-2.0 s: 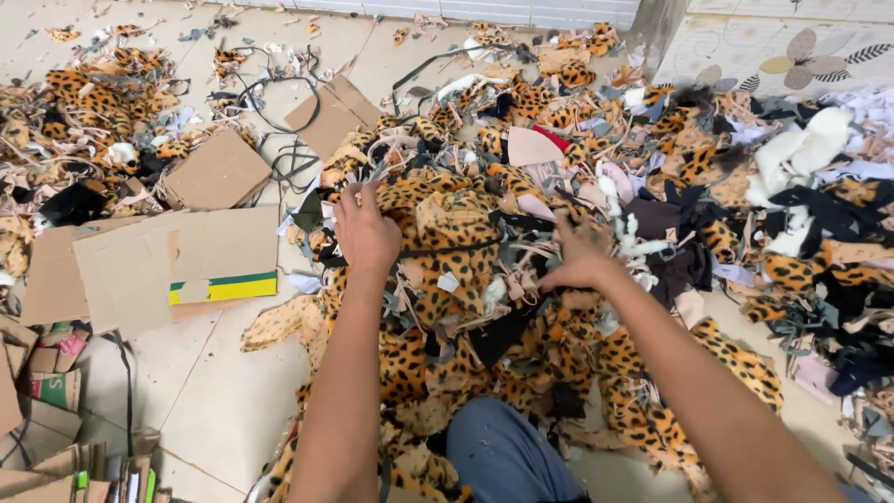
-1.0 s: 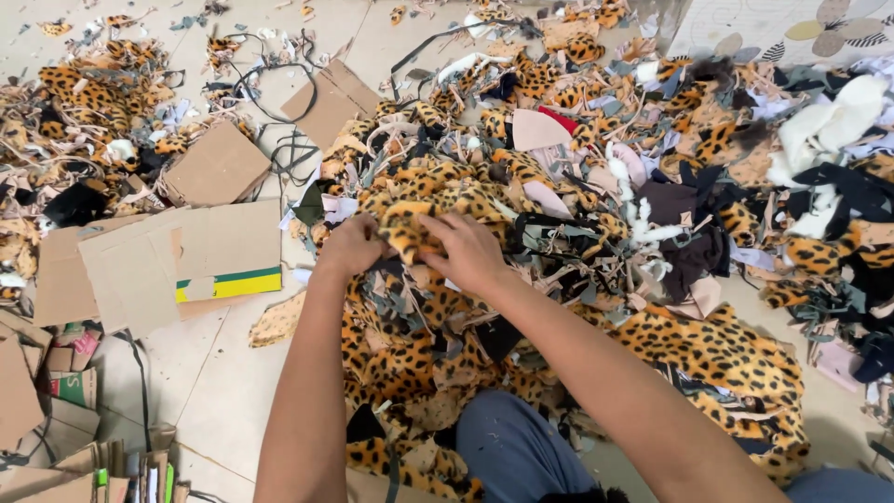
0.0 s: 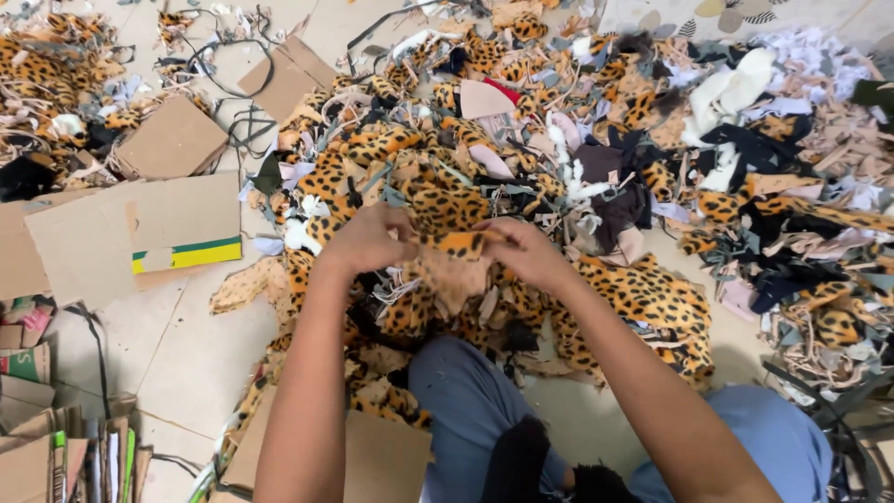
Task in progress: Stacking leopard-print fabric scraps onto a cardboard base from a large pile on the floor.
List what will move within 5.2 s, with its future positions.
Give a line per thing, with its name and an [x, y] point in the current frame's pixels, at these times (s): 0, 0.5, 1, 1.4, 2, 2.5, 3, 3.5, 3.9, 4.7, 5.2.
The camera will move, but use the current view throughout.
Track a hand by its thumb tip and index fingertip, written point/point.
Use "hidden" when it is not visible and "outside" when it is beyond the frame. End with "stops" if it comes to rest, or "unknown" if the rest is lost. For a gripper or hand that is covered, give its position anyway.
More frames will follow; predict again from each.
leopard-print fabric scrap: [454, 261] [587, 251] [675, 332] [634, 359] [640, 318] [656, 311] [623, 313] [623, 313] [623, 313] hidden hidden
leopard-print fabric scrap: [447, 207] [447, 207] [447, 207] [447, 207] [447, 207] [447, 207] [447, 207] [453, 212] [453, 222] [605, 338] [658, 349]
left hand: [419, 255]/[411, 246] [527, 239]/[536, 237] [615, 297]/[628, 287] [590, 358]/[569, 324] [568, 315]/[563, 288] [604, 334]/[618, 312] [582, 312]/[595, 304] [438, 216]/[419, 192] [451, 225]/[439, 225] [619, 325]/[616, 300] [652, 345]/[658, 333]
right hand: [481, 247]/[475, 251] [617, 256]/[610, 241] [702, 312]/[661, 296] [639, 356]/[639, 348] [639, 329]/[655, 310] [614, 342]/[619, 311] [601, 344]/[605, 317] [478, 230]/[491, 212] [486, 234]/[490, 229] [642, 320]/[628, 314] [701, 329]/[704, 327]

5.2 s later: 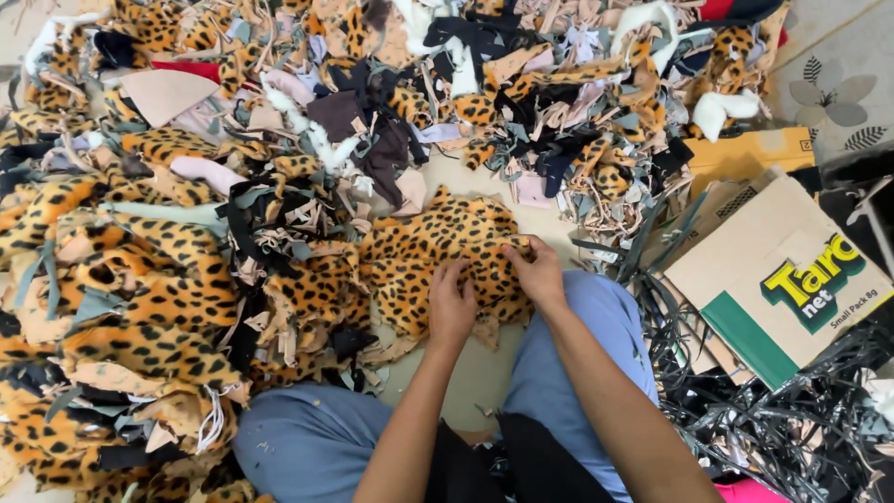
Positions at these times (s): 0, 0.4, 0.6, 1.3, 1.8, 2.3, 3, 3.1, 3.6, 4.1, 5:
leopard-print fabric scrap: [483, 272] [478, 267] [459, 274] stops
long black plastic strap: hidden hidden hidden hidden hidden hidden hidden hidden [592, 244] [557, 225] [447, 329]
left hand: [467, 279]/[469, 263] [463, 277]/[466, 265] [443, 277]/[443, 271] [438, 291]/[432, 269] [449, 279]/[445, 250] [451, 280]/[440, 251] [452, 291]/[443, 255] [451, 292]/[442, 257] [545, 263]/[548, 261] [493, 209]/[499, 209] [454, 340]/[454, 335]
right hand: [503, 240]/[509, 234] [499, 243]/[518, 217] [467, 261]/[466, 228] [455, 277]/[453, 243] [445, 280]/[447, 242] [438, 286]/[444, 244] [448, 289]/[451, 250] [450, 286]/[453, 247] [611, 254]/[614, 240] [602, 254]/[596, 257] [462, 334]/[459, 334]

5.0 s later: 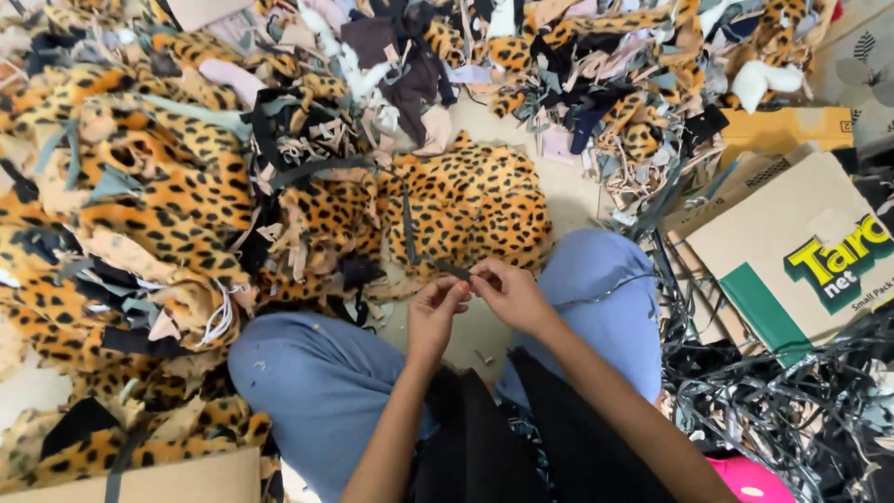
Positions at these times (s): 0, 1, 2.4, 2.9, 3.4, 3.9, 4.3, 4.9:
long black plastic strap: [458, 272] [449, 296] [484, 274] [495, 263] [508, 261] [495, 257] [505, 219] [521, 200]
left hand: [465, 284]/[464, 281] [454, 309]/[456, 316] [358, 268]/[350, 257] [477, 253]/[480, 249] [354, 240]/[288, 224] [480, 269]/[489, 272] [360, 253]/[373, 251] [509, 205]/[508, 197]
right hand: [474, 277]/[470, 278] [461, 305]/[472, 308] [617, 192]/[640, 169] [507, 230]/[508, 240] [667, 174]/[719, 176] [488, 276]/[486, 267] [691, 203]/[686, 201] [534, 216]/[542, 202]

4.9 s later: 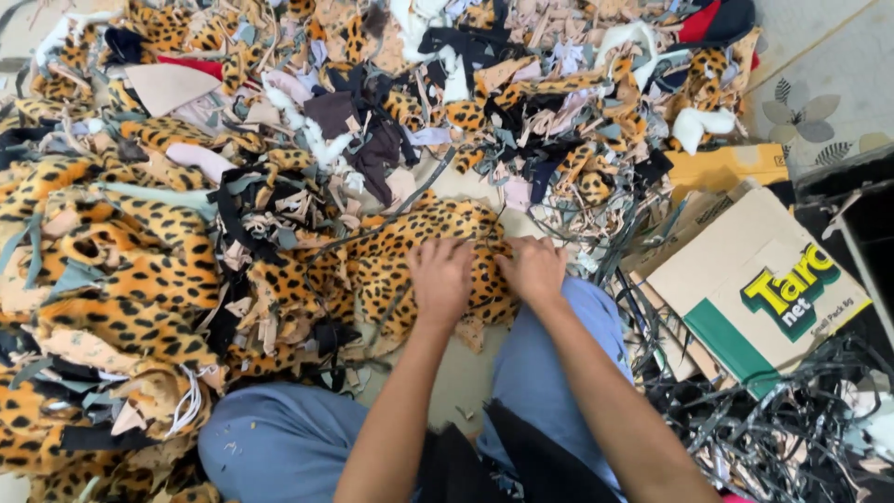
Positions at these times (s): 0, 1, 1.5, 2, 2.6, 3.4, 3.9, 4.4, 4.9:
stack of leopard-print fabric pieces: [426, 265] [426, 265] [426, 265] [426, 265] [426, 265] [426, 265] [426, 265] [433, 279] [431, 288]
long black plastic strap: [482, 247] [460, 224] [446, 276] [440, 289] [445, 278] [433, 220] [419, 210] [422, 212] [496, 233]
heap of mixed fabric scraps: [154, 286] [154, 286] [142, 283] [90, 289] [124, 269] stops
left hand: [470, 254]/[469, 246] [457, 225]/[462, 220] [346, 242]/[335, 229] [287, 252]/[292, 253] [389, 208]/[397, 208] [375, 243]/[380, 238] [357, 223]/[363, 230] [357, 224]/[363, 235] [361, 237]/[368, 243]
right hand: [498, 261]/[504, 246] [507, 217]/[517, 196] [488, 227]/[489, 251] [481, 238]/[487, 260] [467, 238]/[466, 257] [494, 209]/[493, 212] [479, 200]/[483, 204] [483, 199]/[485, 203] [491, 230]/[491, 234]

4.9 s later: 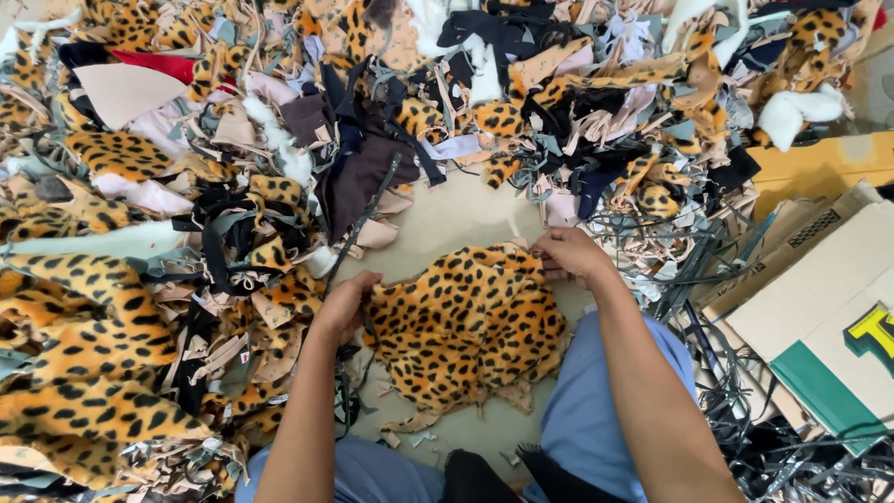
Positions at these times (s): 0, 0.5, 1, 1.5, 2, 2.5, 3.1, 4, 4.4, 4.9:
stack of leopard-print fabric pieces: [467, 326] [456, 315] [458, 305] [466, 307] [474, 299] [477, 310] stops
long black plastic strap: [538, 256] [563, 283] [568, 269] [355, 236] [347, 246] [368, 284] [374, 347] [365, 342] [354, 371] [366, 346]
left hand: [383, 273]/[390, 272] [380, 277]/[389, 279] [384, 268]/[388, 268] [394, 262]/[395, 263] [379, 296]/[381, 286] [380, 356]/[373, 329] [366, 371]/[364, 363] [309, 375]/[312, 366] [209, 438]/[211, 433] [212, 434]/[225, 430]
right hand: [531, 250]/[531, 253] [576, 279]/[586, 280] [647, 249]/[676, 226] [518, 224]/[515, 222] [541, 220]/[534, 219] [580, 231]/[579, 209] [582, 275]/[586, 274] [658, 259]/[654, 256] [721, 276]/[716, 278] [700, 263]/[750, 250]

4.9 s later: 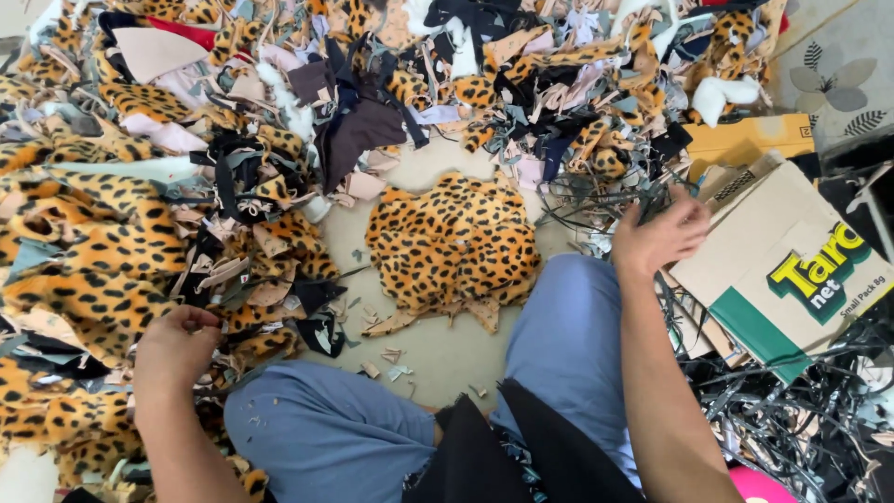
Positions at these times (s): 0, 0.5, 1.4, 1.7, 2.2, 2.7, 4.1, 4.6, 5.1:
long black plastic strap: [349, 272] [358, 270] [345, 272] [364, 274] [355, 279] [359, 284] [346, 281] [358, 286] [369, 274]
left hand: [208, 330]/[219, 330] [369, 286]/[370, 281] [368, 269]/[374, 267] [356, 265]/[350, 288] [329, 288]/[330, 289] [332, 291]/[335, 293] [331, 303]/[317, 282] [366, 289]/[371, 311] [380, 278]/[381, 282]
right hand: [636, 208]/[673, 190] [538, 237]/[537, 228] [544, 212]/[539, 217] [561, 221]/[567, 214] [735, 149]/[754, 147] [515, 209]/[540, 219] [545, 228]/[549, 208] [541, 238]/[554, 205] [531, 213]/[551, 200]

